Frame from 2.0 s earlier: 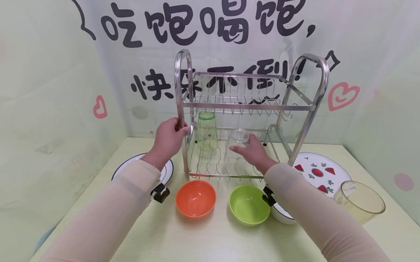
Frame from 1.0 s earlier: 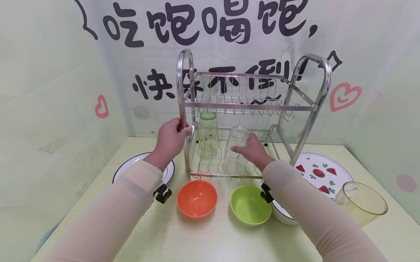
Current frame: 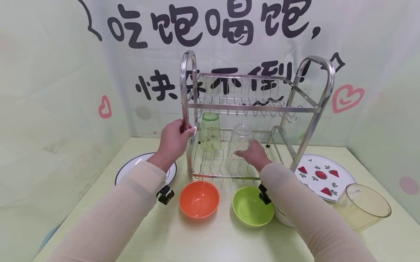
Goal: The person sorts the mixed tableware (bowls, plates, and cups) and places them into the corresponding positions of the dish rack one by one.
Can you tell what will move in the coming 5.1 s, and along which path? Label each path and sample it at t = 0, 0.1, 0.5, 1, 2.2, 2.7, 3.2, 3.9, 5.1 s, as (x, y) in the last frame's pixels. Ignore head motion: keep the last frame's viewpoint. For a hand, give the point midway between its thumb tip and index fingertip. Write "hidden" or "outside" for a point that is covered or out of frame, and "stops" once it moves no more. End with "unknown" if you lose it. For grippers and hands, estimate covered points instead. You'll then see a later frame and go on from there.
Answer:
clear colorless tumbler: (240, 146) (240, 144) (240, 142) (239, 140) (238, 134) (237, 133) (237, 133) (237, 132) (240, 135)
right hand: (235, 147) (236, 146) (238, 144) (238, 143) (236, 139) (236, 136) (236, 136) (241, 134) (263, 146)

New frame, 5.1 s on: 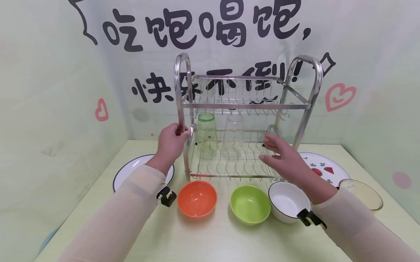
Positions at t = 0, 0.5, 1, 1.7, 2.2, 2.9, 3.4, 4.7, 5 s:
yellow transparent tumbler: (358, 196) (358, 196) (358, 196) (358, 196) (358, 196) (358, 196) (352, 208) (352, 194) (346, 189)
left hand: (183, 131) (177, 134) (167, 147) (194, 177) (201, 189) (209, 201) stops
right hand: (256, 145) (273, 157) (293, 169) (328, 180) (352, 179) (364, 182) (359, 188) (358, 178) (350, 174)

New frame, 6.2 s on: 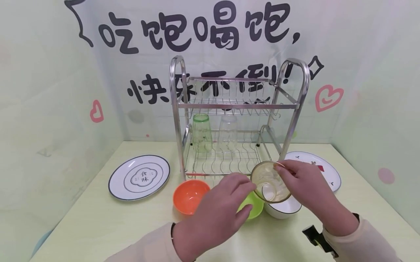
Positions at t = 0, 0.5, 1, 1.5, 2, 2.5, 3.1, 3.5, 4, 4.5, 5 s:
yellow transparent tumbler: (271, 183) (258, 184) (252, 184) (244, 180) (239, 179) (232, 175) (226, 170) (229, 168) (232, 167) (234, 165) (238, 164)
left hand: (247, 197) (247, 199) (237, 206) (232, 198) (228, 195) (208, 181) (197, 175) (198, 174) (201, 173) (206, 174) (210, 175)
right hand: (268, 167) (255, 167) (249, 167) (242, 162) (246, 160) (251, 164) (246, 168) (243, 168) (244, 162) (246, 160) (247, 159)

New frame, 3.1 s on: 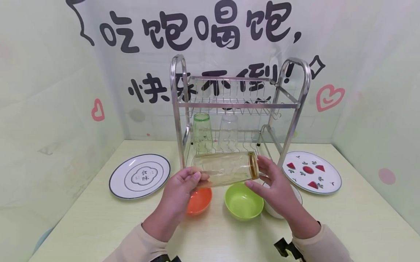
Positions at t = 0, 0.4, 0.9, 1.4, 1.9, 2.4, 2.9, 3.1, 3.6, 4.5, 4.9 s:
yellow transparent tumbler: (226, 170) (229, 168) (232, 166) (234, 165) (238, 164) (242, 161) (248, 160) (252, 159) (260, 156) (260, 150) (259, 149)
left hand: (197, 174) (198, 173) (201, 172) (206, 173) (210, 174) (214, 175) (209, 175) (203, 171) (187, 157) (172, 140) (174, 133)
right hand: (246, 168) (244, 167) (244, 161) (246, 160) (247, 158) (249, 154) (255, 154) (258, 153) (262, 150) (259, 141) (257, 140)

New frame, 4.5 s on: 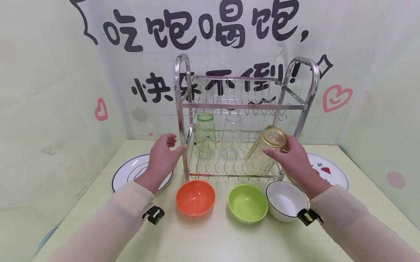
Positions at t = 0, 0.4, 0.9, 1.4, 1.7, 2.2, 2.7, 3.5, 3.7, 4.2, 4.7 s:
yellow transparent tumbler: (265, 151) (264, 150) (262, 149) (259, 152) (260, 152) (260, 152) (260, 151) (258, 145) (258, 144) (257, 141) (256, 138)
left hand: (175, 141) (178, 133) (178, 131) (180, 131) (181, 132) (181, 133) stops
right hand: (264, 142) (262, 141) (260, 140) (257, 141) (256, 141) (258, 143) (259, 144) (256, 140) (255, 139) (254, 137) (254, 135)

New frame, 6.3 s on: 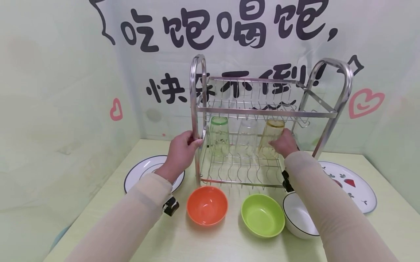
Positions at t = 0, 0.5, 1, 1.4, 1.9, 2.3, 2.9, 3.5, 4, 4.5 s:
left hand: (196, 141) (196, 141) (195, 142) (194, 143) (181, 154) (182, 168) (185, 189) (187, 195) stops
right hand: (271, 136) (270, 136) (273, 136) (273, 134) (263, 144) (261, 155) (258, 174) (252, 188) (247, 199) (244, 204)

